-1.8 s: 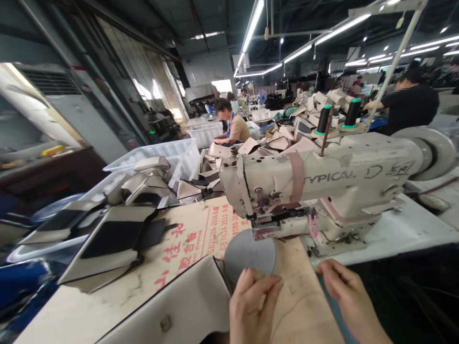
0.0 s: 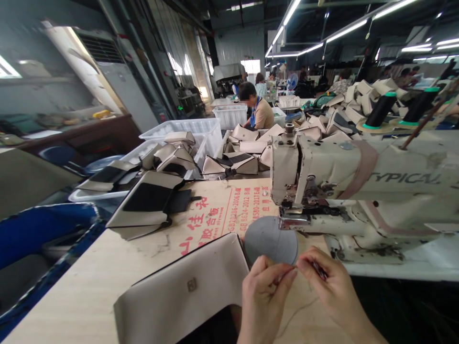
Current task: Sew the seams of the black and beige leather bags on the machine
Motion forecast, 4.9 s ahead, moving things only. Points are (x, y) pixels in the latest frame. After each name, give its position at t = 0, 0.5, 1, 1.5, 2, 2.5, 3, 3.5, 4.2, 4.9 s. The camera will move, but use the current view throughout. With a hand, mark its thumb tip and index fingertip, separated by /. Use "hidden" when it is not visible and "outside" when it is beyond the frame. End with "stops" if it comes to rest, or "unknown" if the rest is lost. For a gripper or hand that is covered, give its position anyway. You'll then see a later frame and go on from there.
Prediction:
pink thread snips: (321, 271) (310, 236) (307, 233) (307, 227) (297, 216) (301, 240) (303, 224) (300, 222) stops
black sewing thread: (296, 267) hidden hidden hidden hidden (287, 226) (284, 219) hidden hidden hidden
left hand: (292, 272)/(296, 272) (274, 218)/(279, 216) (276, 216)/(278, 212) (278, 215)/(280, 215) (280, 213)/(281, 215) (275, 235)/(284, 220) (277, 221)/(282, 220) (280, 242)/(285, 245) (277, 216)/(281, 216) (278, 216)/(282, 218)
right hand: (299, 265)/(301, 274) (301, 232)/(302, 234) (298, 232)/(300, 234) (296, 222)/(298, 220) (287, 212)/(293, 218) (292, 235)/(292, 234) (293, 220)/(293, 220) (292, 219)/(294, 215) stops

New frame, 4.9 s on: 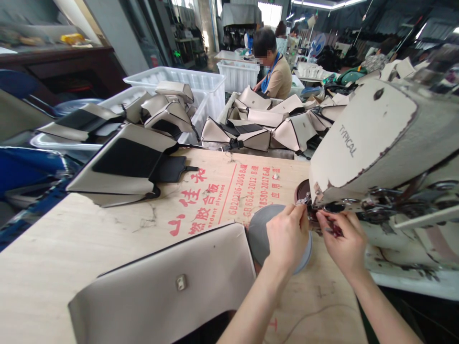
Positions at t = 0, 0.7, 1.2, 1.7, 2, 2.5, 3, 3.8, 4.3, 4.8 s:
pink thread snips: (335, 228) (335, 228) (335, 229) (335, 228) (335, 228) (333, 226) (334, 238) (339, 229) (340, 228) (350, 234)
left hand: (305, 213)/(307, 215) (305, 213)/(307, 214) (304, 214)/(307, 214) (304, 213)/(306, 216) (304, 213)/(306, 217) (305, 211)/(308, 212) (305, 211)/(308, 209) (311, 218)/(312, 218) (316, 220)/(314, 225) (323, 232)/(312, 224)
right hand: (321, 220)/(322, 215) (321, 220)/(322, 215) (321, 219)/(322, 214) (320, 220)/(322, 215) (320, 220)/(323, 216) (318, 216)/(322, 219) (335, 224)/(320, 234) (319, 226)/(313, 215) (318, 227)/(310, 222) (335, 231)/(320, 227)

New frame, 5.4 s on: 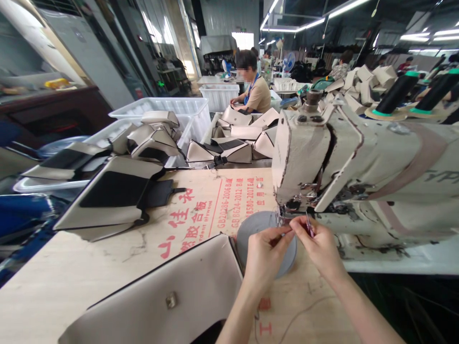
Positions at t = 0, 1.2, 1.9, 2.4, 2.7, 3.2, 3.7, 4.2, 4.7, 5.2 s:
pink thread snips: (310, 227) (312, 225) (308, 225) (292, 234) (288, 231) (295, 239) (337, 274) (319, 242) (308, 219) (305, 220)
black sewing thread: (291, 227) hidden hidden hidden hidden hidden (307, 264) (294, 235) (288, 217) (286, 217)
left hand: (293, 234)/(295, 235) (277, 218)/(281, 215) (277, 221)/(280, 216) (276, 222)/(280, 215) (277, 222)/(280, 216) (277, 220)/(277, 209) (301, 263)/(309, 260) (290, 239)/(290, 244) (274, 230)/(270, 226) (276, 237)/(272, 234)
right hand: (295, 224)/(292, 228) (299, 220)/(302, 224) (292, 222)/(299, 223) (286, 221)/(285, 229) (286, 216)/(285, 229) (292, 221)/(290, 234) (318, 282)/(307, 259) (302, 238)/(299, 242) (295, 215)/(296, 221) (293, 216)/(294, 216)

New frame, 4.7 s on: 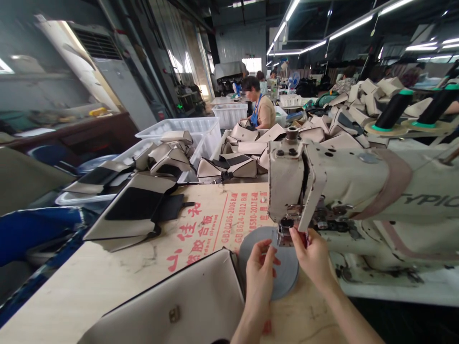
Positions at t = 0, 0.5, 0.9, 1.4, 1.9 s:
pink thread snips: (307, 237) (304, 238) (306, 240) (296, 240) (302, 246)
left hand: (274, 247)/(271, 243) (275, 254)/(273, 250) (276, 256)/(275, 253) (275, 250)/(274, 246) (278, 248)/(277, 242)
right hand: (293, 232)/(295, 238) (292, 233)/(294, 233) (293, 233)/(294, 234) (287, 233)/(289, 235) (290, 242)/(295, 231)

